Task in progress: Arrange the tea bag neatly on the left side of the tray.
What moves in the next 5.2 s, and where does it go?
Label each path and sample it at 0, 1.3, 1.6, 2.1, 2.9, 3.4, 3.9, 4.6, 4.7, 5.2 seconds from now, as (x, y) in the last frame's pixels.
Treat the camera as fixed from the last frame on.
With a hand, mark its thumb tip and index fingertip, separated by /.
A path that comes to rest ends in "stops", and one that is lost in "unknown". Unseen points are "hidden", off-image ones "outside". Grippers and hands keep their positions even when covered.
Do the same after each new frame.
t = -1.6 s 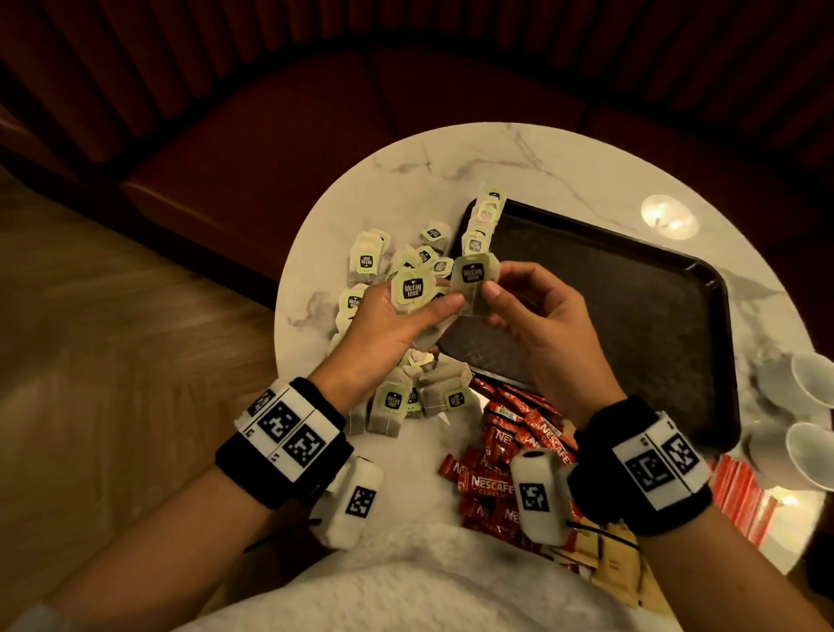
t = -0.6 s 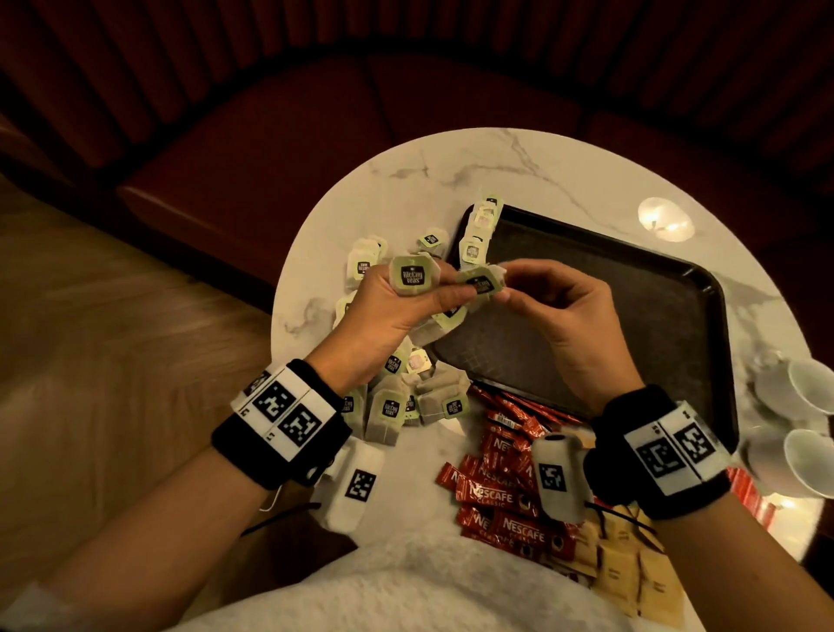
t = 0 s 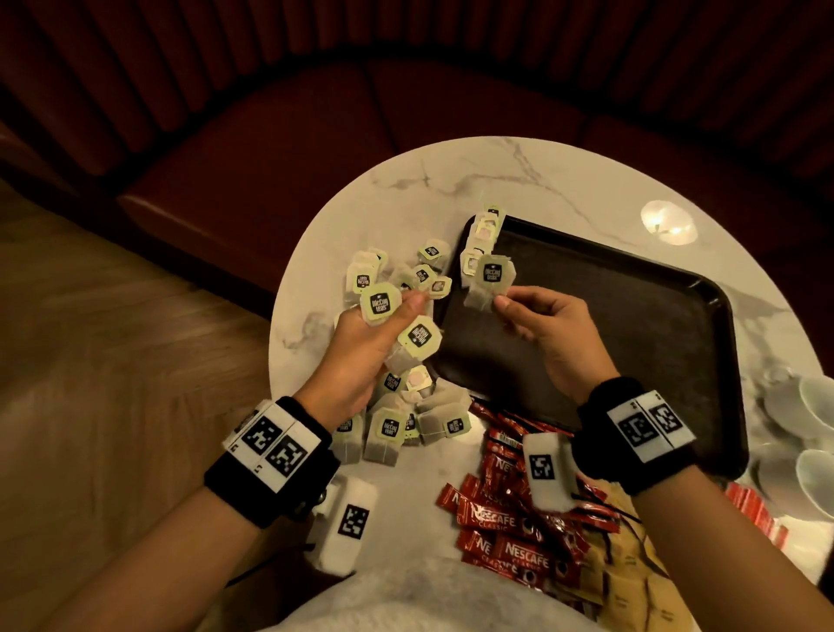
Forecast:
tea bag with green tag: (489, 280) (469, 274) (469, 274) (471, 264) stops
tea bag with green tag and loose string: (414, 343) (414, 371) (415, 370) (416, 350) (464, 311) (464, 278) (464, 283) (478, 287) (477, 287) (474, 301)
tea bag with green tag: (380, 304) (385, 332) (385, 332) (382, 312) (402, 282) (411, 293) (400, 271) (415, 272) (415, 274) (415, 261)
left hand: (416, 298)/(424, 290) (415, 327)/(419, 323) (416, 326)/(420, 323) (405, 293)/(421, 304) (426, 272)/(446, 282) (452, 297)/(461, 290) (448, 278)/(445, 275) (467, 298)/(461, 281) (466, 292)/(459, 285) (461, 274)/(463, 274)
right hand: (500, 304)/(496, 294) (471, 293)/(483, 283) (465, 301)/(487, 280) (468, 279)/(469, 279) (467, 308)/(458, 299) (475, 313)/(475, 284) (493, 305)/(482, 286) (495, 303)/(484, 288) (495, 300)/(483, 285) (490, 305)/(480, 290)

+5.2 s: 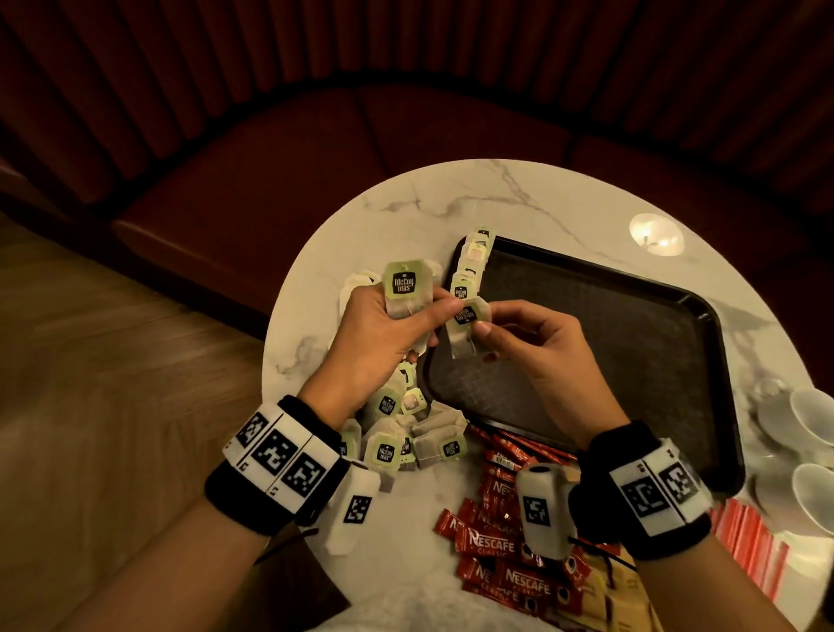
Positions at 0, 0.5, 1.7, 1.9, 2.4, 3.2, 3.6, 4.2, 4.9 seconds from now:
tea bag with green tag and loose string: (465, 326) (465, 328) (476, 333) (476, 334) (471, 331) (463, 307) (456, 305) (441, 294) (450, 295)
tea bag with green tag: (407, 288) (410, 287) (412, 289) (419, 295) (414, 284) (412, 291) (406, 287) (385, 272) (394, 275)
left hand: (452, 300)/(454, 299) (452, 301)/(457, 301) (449, 300)/(460, 284) (451, 300)/(462, 290) (446, 287)/(447, 294) (442, 300)/(450, 313) (434, 291)/(446, 306) (416, 271)/(431, 289) (430, 277)/(442, 286)
right hand: (481, 329)/(471, 314) (483, 331)/(472, 316) (490, 330)/(474, 314) (492, 329)/(473, 313) (494, 322)/(475, 306) (499, 305)/(491, 296) (510, 302)/(501, 297) (499, 361)/(490, 356) (525, 316)/(506, 314)

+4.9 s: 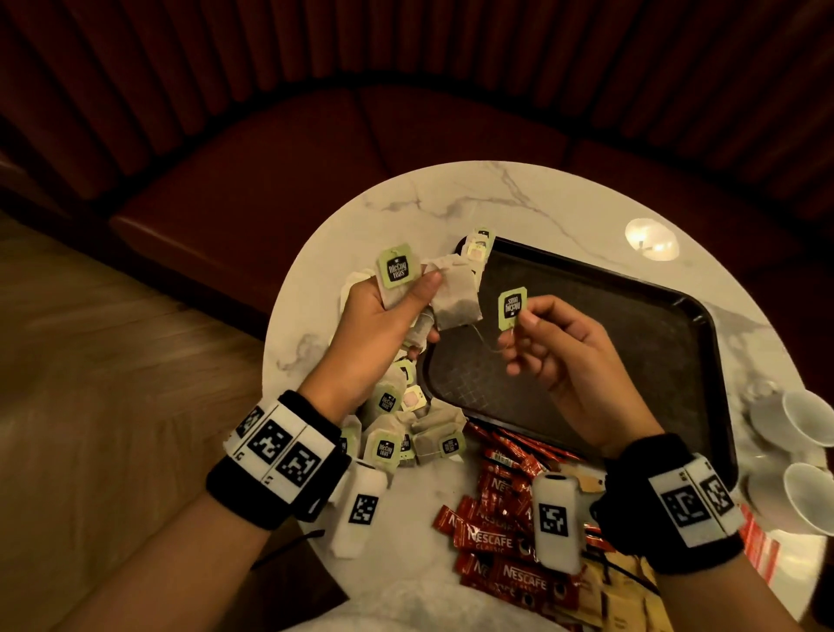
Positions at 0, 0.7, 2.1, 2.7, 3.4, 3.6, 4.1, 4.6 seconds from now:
tea bag with green tag and loose string: (453, 293) (433, 292) (476, 297) (436, 240) (473, 276) (489, 325) (482, 327) (492, 309)
tea bag with green tag: (397, 272) (385, 270) (417, 272) (372, 232) (410, 244) (445, 276) (440, 282) (439, 270)
left hand: (434, 275)/(445, 284) (415, 271)/(428, 284) (454, 274)/(466, 297) (412, 218)/(430, 218) (451, 250)/(464, 269) (479, 294)/(489, 310) (475, 299)/(479, 314) (480, 278)/(491, 302)
right hand: (527, 314)/(508, 312) (551, 316)/(532, 314) (533, 296)/(521, 272) (525, 348)/(516, 327) (517, 334)/(515, 319) (524, 301)/(522, 286) (519, 312)/(508, 288) (511, 342)/(494, 318)

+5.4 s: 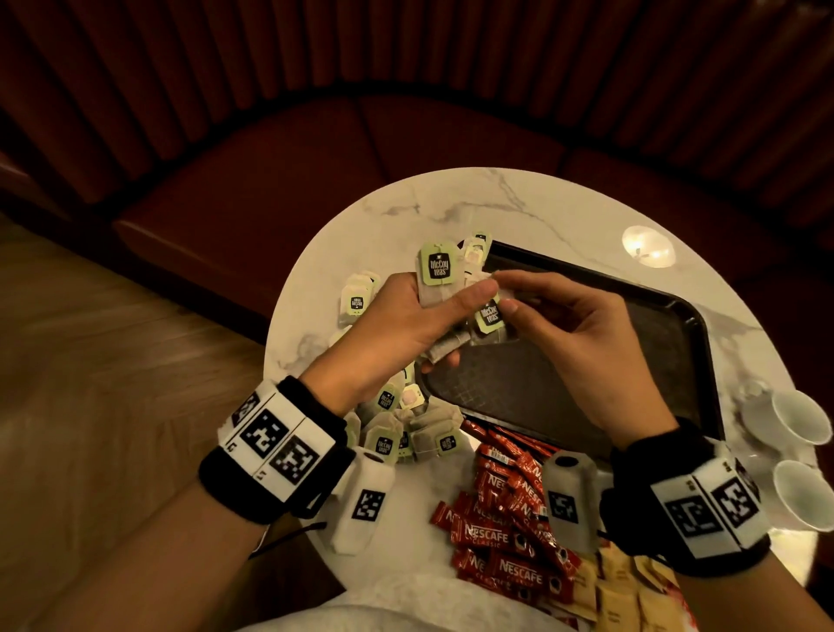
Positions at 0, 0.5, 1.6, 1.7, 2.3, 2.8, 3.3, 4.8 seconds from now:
tea bag with green tag and loose string: (487, 317) (490, 310) (496, 315) (496, 315) (483, 309) (478, 304) (488, 294) hidden
tea bag with green tag: (439, 271) (433, 265) (435, 272) (435, 272) (426, 266) (417, 260) (394, 280) (425, 306)
tea bag with green tag: hidden hidden hidden hidden hidden hidden (414, 336) (432, 355)
left hand: (490, 283)/(495, 302) (478, 294)/(481, 293) (491, 312)/(483, 299) (489, 308)/(480, 300) (488, 301)/(478, 295) (463, 268)/(468, 292) (426, 272)/(450, 302) (444, 295)/(466, 325)
right hand: (505, 306)/(494, 275) (515, 300)/(499, 272) (517, 289)/(507, 277) (517, 289)/(507, 278) (512, 304)/(494, 271) (497, 329)/(487, 311) (498, 319)/(495, 307) (451, 294)/(436, 294)

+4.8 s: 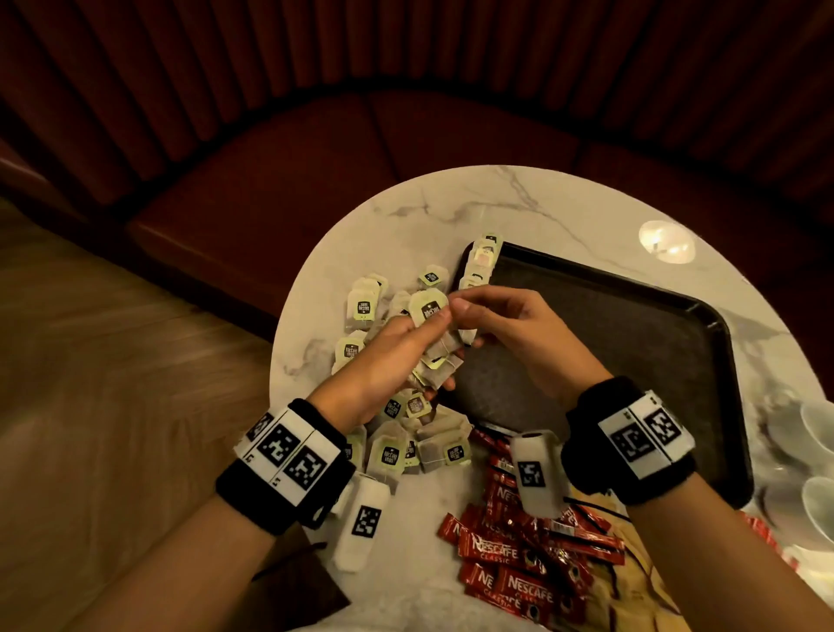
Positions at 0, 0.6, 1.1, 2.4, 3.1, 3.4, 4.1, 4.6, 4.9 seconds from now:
tea bag with green tag: (431, 315) (462, 298) (488, 315) (458, 339) hidden hidden (456, 344) stops
tea bag with green tag: (438, 366) (433, 356) (410, 354) (407, 356) (420, 328) (435, 316) (453, 308) (455, 286) (458, 287)
tea bag with green tag: hidden hidden hidden hidden hidden hidden (405, 327) (407, 312) (405, 307)
left hand: (451, 304)/(474, 336) (446, 307)/(474, 313) (417, 316)/(436, 309) (410, 315)/(431, 317) (416, 303)/(426, 265) (409, 285)/(428, 281) (405, 291)/(426, 280) (444, 293)/(447, 295) (445, 297)/(447, 291)
right hand: (458, 303)/(443, 302) (487, 302)/(474, 294) (494, 328)/(491, 323) (476, 332)/(474, 318) (438, 331)/(441, 310) (457, 326)/(451, 304) (478, 316)/(464, 298) (475, 312)/(465, 299) (479, 312)/(475, 299)

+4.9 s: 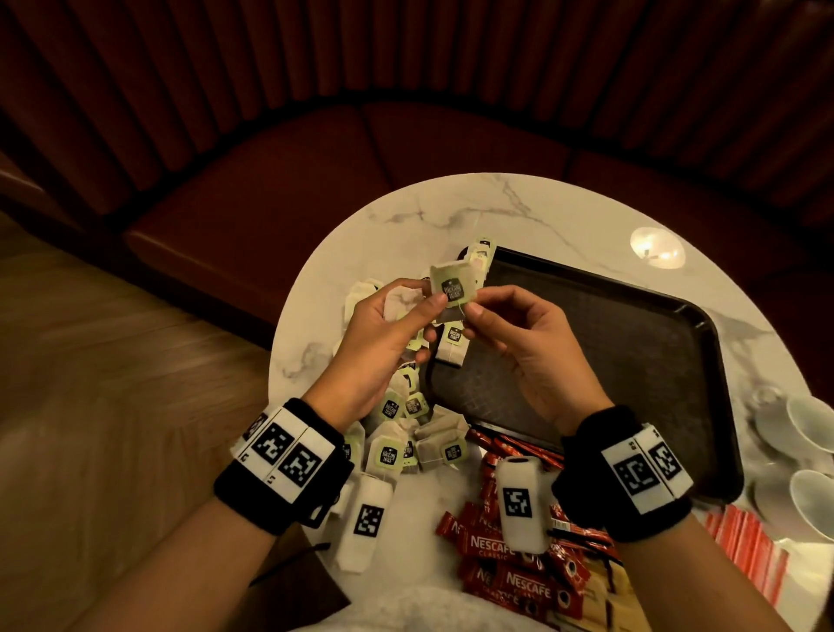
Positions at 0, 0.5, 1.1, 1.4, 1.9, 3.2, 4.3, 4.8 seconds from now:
tea bag with green tag: (453, 287) (469, 289) (451, 359) (451, 358) hidden (451, 355) (451, 355) hidden
tea bag with green tag: (403, 308) (399, 305) (395, 325) (398, 330) (419, 332) (449, 311) (451, 374) hidden
tea bag with green tag: hidden hidden hidden hidden hidden (413, 349) (393, 360) (429, 379)
left hand: (441, 297)/(443, 291) (440, 304)/(441, 278) (408, 306)/(431, 300) (403, 302)/(431, 295) (423, 304)/(449, 282) (433, 296)/(439, 290) (384, 305)/(417, 312) (416, 288)/(475, 306)
right hand: (474, 311)/(470, 298) (479, 315)/(471, 307) (455, 374)/(460, 371) (456, 370)/(464, 361) (436, 335)/(434, 315) (468, 325)/(459, 309) (451, 382)/(458, 386) (447, 323)/(414, 334)

